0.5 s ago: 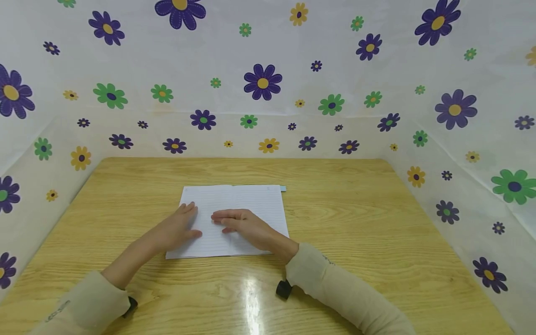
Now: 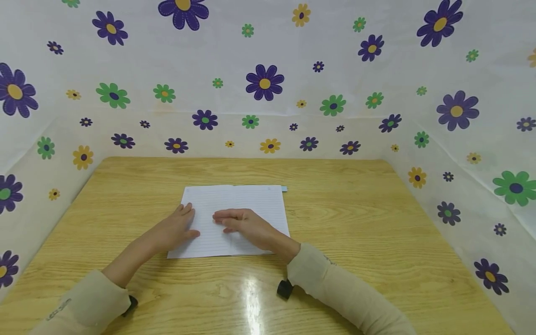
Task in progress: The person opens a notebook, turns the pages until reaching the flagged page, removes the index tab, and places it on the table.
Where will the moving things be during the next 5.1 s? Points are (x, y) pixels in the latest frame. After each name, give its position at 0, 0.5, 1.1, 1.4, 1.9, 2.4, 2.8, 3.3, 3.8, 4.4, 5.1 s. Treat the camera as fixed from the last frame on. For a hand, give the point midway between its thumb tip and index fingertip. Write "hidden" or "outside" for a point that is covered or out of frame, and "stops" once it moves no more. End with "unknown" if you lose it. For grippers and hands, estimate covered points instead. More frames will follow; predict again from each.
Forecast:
right hand: (221, 216) (243, 208) (277, 206) (277, 212) (276, 219) (275, 219) (275, 224) stops

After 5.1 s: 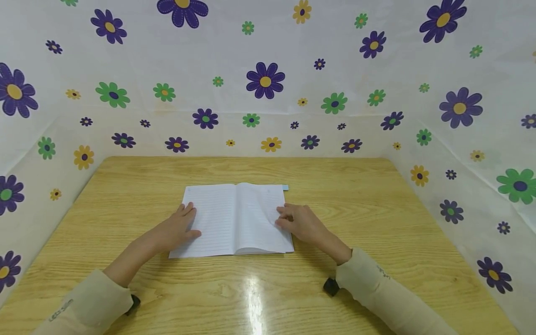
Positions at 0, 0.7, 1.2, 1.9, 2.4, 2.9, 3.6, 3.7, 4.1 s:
right hand: (279, 223) (264, 226) (264, 233) (276, 223) (275, 209) (263, 203) (246, 200) (242, 199) (234, 201)

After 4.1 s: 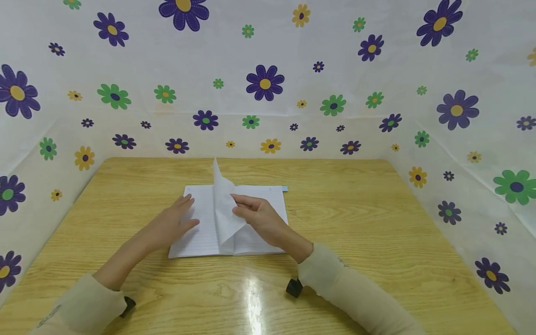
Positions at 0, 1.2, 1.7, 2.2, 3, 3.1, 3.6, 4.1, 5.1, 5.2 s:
left hand: (200, 209) (203, 208) (204, 220) stops
right hand: (234, 201) (215, 215) (228, 210) (272, 203) (275, 213) (275, 213) (275, 213) (273, 227) (276, 234) (277, 232)

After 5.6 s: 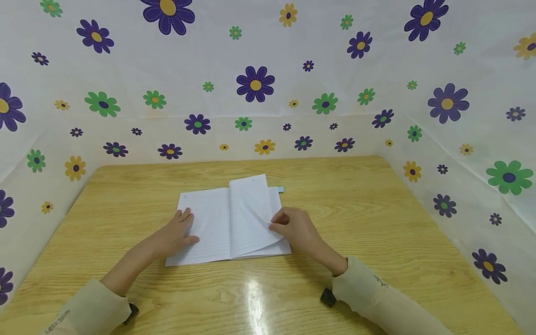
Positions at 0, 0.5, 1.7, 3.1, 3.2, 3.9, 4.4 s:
left hand: (200, 225) (199, 225) (199, 217) (200, 207) (202, 211) (203, 223) (200, 223)
right hand: (272, 224) (268, 211) (239, 200) (220, 209) (220, 209) (243, 204) (273, 209)

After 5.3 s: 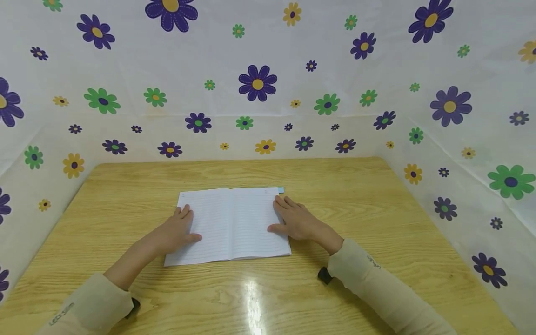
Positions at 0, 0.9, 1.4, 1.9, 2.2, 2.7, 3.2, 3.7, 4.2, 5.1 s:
right hand: (272, 212) (273, 212) (272, 216) (274, 215) (273, 214) (270, 216) (267, 226) (257, 226) (258, 237) (264, 226)

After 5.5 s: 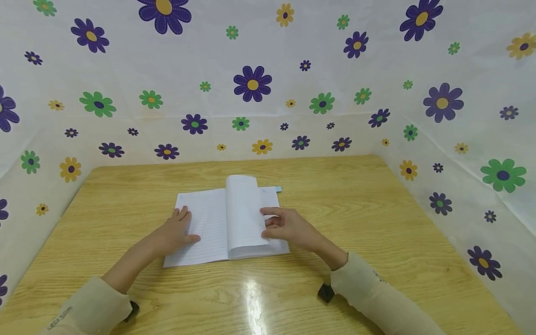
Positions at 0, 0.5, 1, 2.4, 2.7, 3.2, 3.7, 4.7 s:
left hand: (199, 223) (198, 223) (199, 223) (192, 199) (189, 194) (194, 207) (202, 221) (200, 223)
right hand: (262, 221) (257, 206) (248, 206) (219, 208) (211, 210) (206, 214) (211, 210) (268, 215)

